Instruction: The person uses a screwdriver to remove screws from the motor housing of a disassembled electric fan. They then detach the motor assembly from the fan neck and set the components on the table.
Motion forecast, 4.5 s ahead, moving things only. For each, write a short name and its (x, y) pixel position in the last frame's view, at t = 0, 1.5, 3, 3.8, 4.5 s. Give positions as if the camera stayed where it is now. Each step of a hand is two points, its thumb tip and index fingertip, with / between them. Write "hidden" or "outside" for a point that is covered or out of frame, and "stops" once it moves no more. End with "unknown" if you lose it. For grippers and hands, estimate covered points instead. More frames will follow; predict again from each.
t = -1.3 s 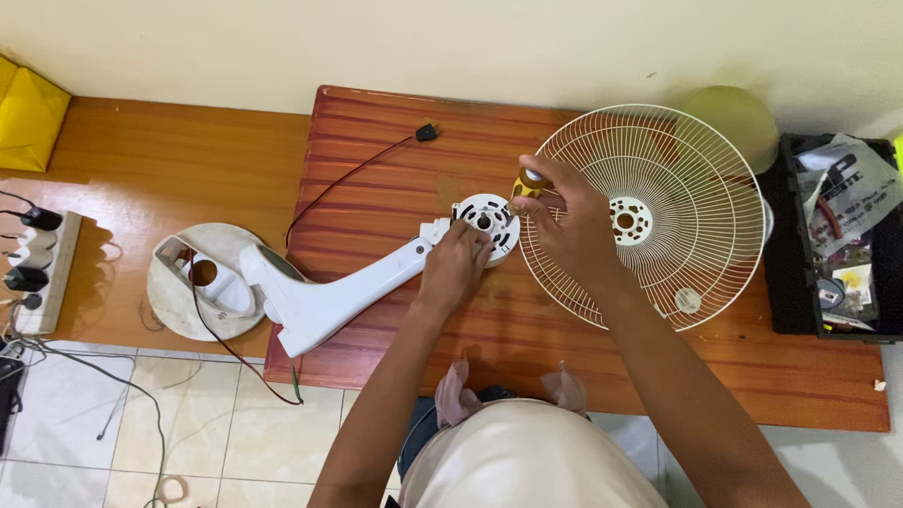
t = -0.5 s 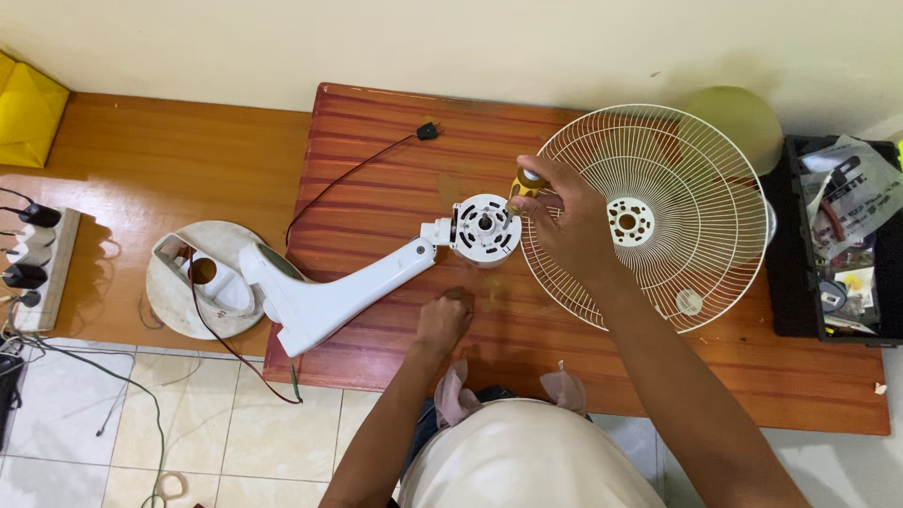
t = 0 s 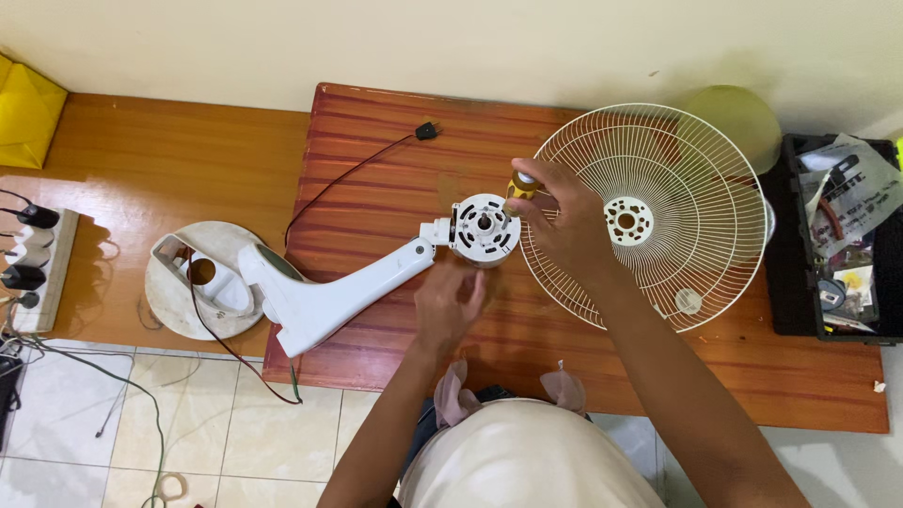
left hand: (484, 273)/(477, 274) (520, 211)/(520, 159) stops

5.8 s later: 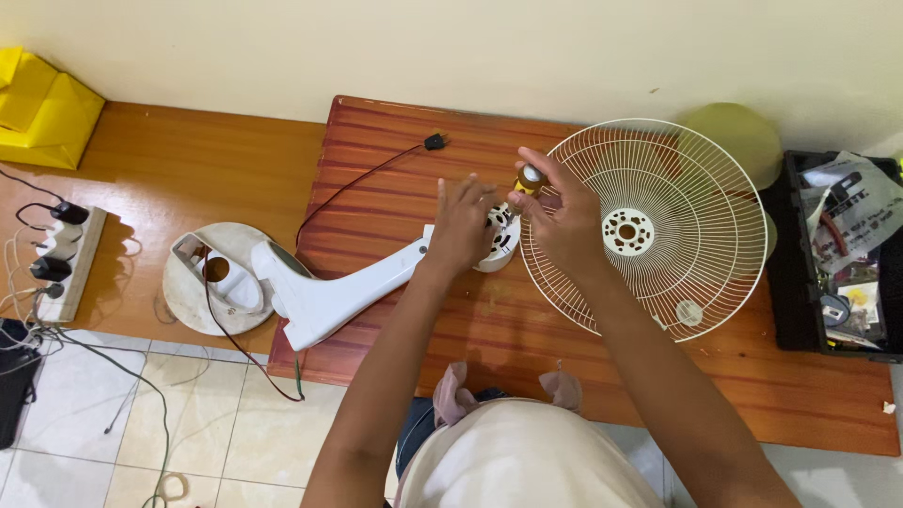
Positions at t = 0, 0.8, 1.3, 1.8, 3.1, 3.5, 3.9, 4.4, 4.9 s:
yellow-handled screwdriver: (522, 186) (541, 194) (539, 194) (543, 196) (464, 176) (460, 176) (469, 184) (465, 182) (461, 180)
left hand: (494, 228)/(499, 199) (500, 224)/(492, 216) (497, 223)/(489, 223) (497, 229)/(491, 222) (448, 381)/(462, 374) (427, 323)/(437, 316) (456, 215)/(466, 179) (460, 208)/(472, 182) (457, 215)/(472, 185)
right hand: (509, 196)/(520, 151) (525, 202)/(538, 159) (526, 200)/(539, 157) (530, 203)/(541, 162) (449, 186)/(457, 142) (445, 185)/(459, 145) (444, 190)/(460, 150) (441, 190)/(456, 148) (438, 186)/(449, 152)

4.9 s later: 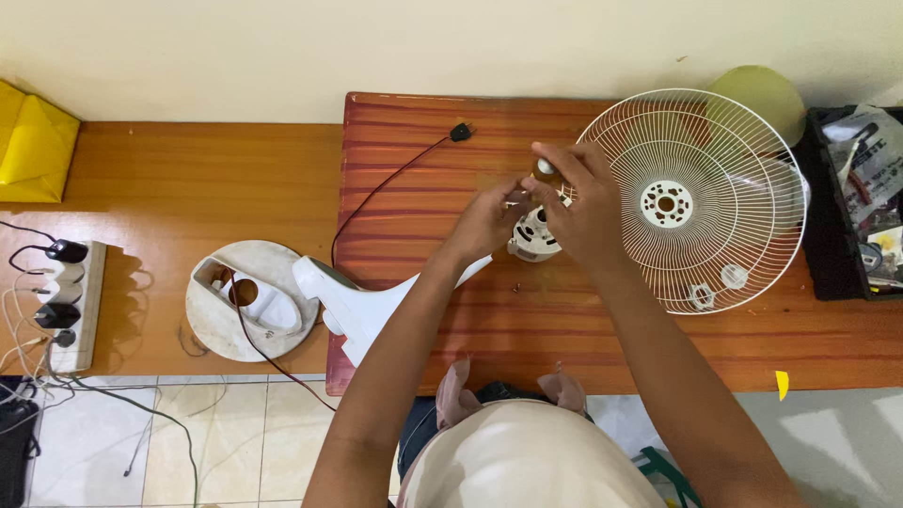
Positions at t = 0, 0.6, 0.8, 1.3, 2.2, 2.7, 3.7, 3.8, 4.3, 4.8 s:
left hand: (526, 210)/(540, 177) (540, 205)/(535, 160) (540, 195)/(538, 157) (556, 189)/(544, 147) (554, 201)/(540, 146) (558, 192)/(543, 147) (556, 195)/(543, 143) (557, 186)/(544, 145) (552, 191)/(539, 153) (551, 202)/(544, 153)
right hand: (524, 186)/(538, 148) (534, 179)/(536, 143) (536, 182)/(539, 146) (545, 179)/(546, 149) (543, 178)/(543, 140) (546, 174)/(540, 146) (550, 173)/(545, 142) (550, 170)/(543, 143) (543, 184)/(545, 147) (552, 174)/(547, 140)

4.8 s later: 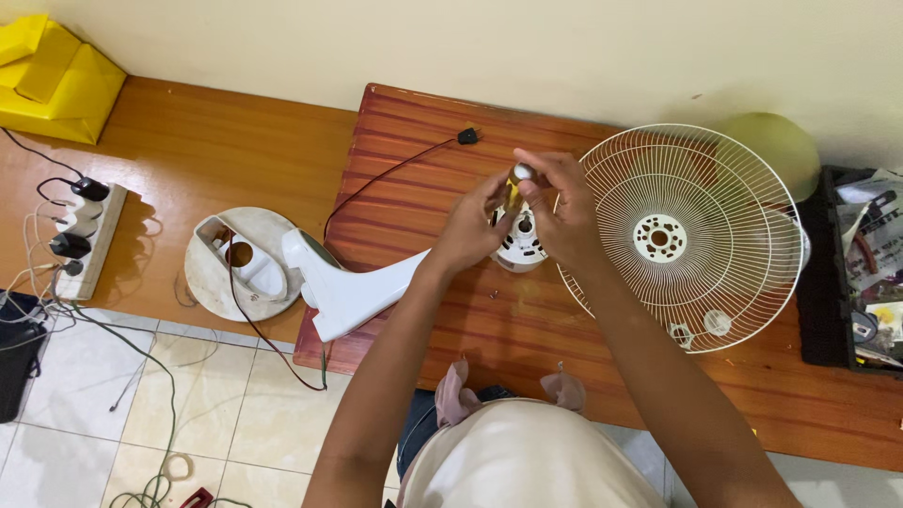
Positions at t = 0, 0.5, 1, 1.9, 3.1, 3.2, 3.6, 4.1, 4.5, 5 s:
yellow-handled screwdriver: (516, 186) (528, 186) (552, 173) (540, 177) (541, 167) (540, 175) (537, 170) (544, 172) (546, 173) (540, 168)
left hand: (519, 215)/(519, 167) (500, 228)/(501, 213) (503, 228)/(497, 227) (510, 231)/(498, 221) (535, 201)/(534, 177) (540, 204)/(534, 181) (539, 200)/(530, 171) (548, 198)/(540, 162) (546, 197)/(537, 163) (547, 191)/(543, 145)
right hand: (518, 185)/(517, 153) (515, 195)/(523, 150) (537, 176)/(552, 135) (524, 178)/(539, 146) (534, 173)/(547, 133) (531, 172)/(540, 142) (536, 167)/(542, 140) (540, 167)/(548, 138) (536, 172)/(548, 144) (541, 168)/(551, 134)

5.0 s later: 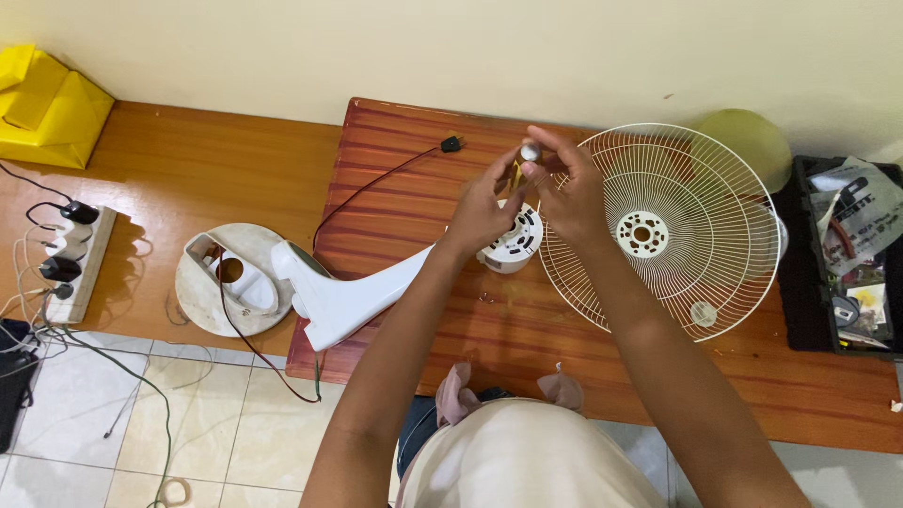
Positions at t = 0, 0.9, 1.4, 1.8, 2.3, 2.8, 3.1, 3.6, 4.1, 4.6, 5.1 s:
yellow-handled screwdriver: (521, 167) (519, 170) (517, 160) (526, 159) (531, 162) (526, 166) (535, 167) stops
left hand: (530, 190)/(523, 145) (530, 194)/(524, 152) (528, 182)/(521, 147) (527, 184)/(523, 149) (529, 194)/(521, 152) (504, 198)/(511, 192) (498, 211)/(504, 214) (499, 215)/(502, 212) (505, 219)/(504, 214) (504, 218)/(496, 206) (504, 218)/(506, 215)
right hand: (521, 167)/(530, 133) (521, 166)/(526, 136) (521, 161)/(523, 127) (516, 168)/(530, 130) (513, 166)/(527, 134) (516, 169)/(529, 126) (528, 169)/(545, 127) (533, 176)/(555, 136) stops

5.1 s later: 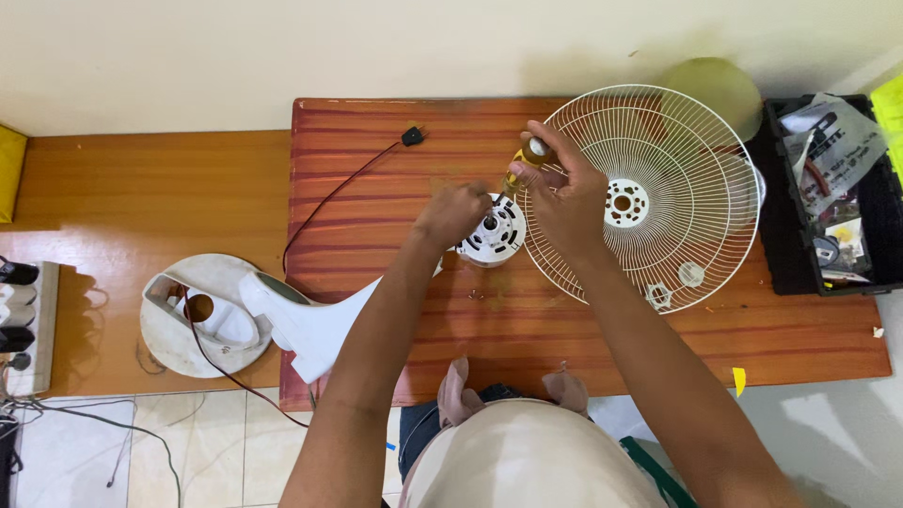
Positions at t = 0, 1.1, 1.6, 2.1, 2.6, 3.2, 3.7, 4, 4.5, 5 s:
yellow-handled screwdriver: (521, 168) (556, 172) (562, 237) (529, 293) (538, 301) stops
round white fan motor housing: (494, 230) (494, 230) (494, 230) (494, 230) (494, 230) (494, 230) (476, 231) stops
left hand: (483, 210)/(484, 207) (489, 206)/(476, 196) (479, 294)/(470, 291) (467, 294)/(465, 292) (485, 297)/(476, 283) (473, 263)/(458, 214) (466, 260)/(454, 214) (473, 266)/(451, 206) (469, 263)/(455, 214) (473, 263)/(457, 212)
right hand: (512, 166)/(529, 124) (548, 169)/(570, 130) (574, 215)/(587, 195) (562, 296)/(560, 298) (568, 305)/(555, 307) (499, 273)/(517, 212) (484, 265)/(459, 204) (482, 270)/(460, 200) (481, 268)/(467, 211) (482, 269)/(465, 209)

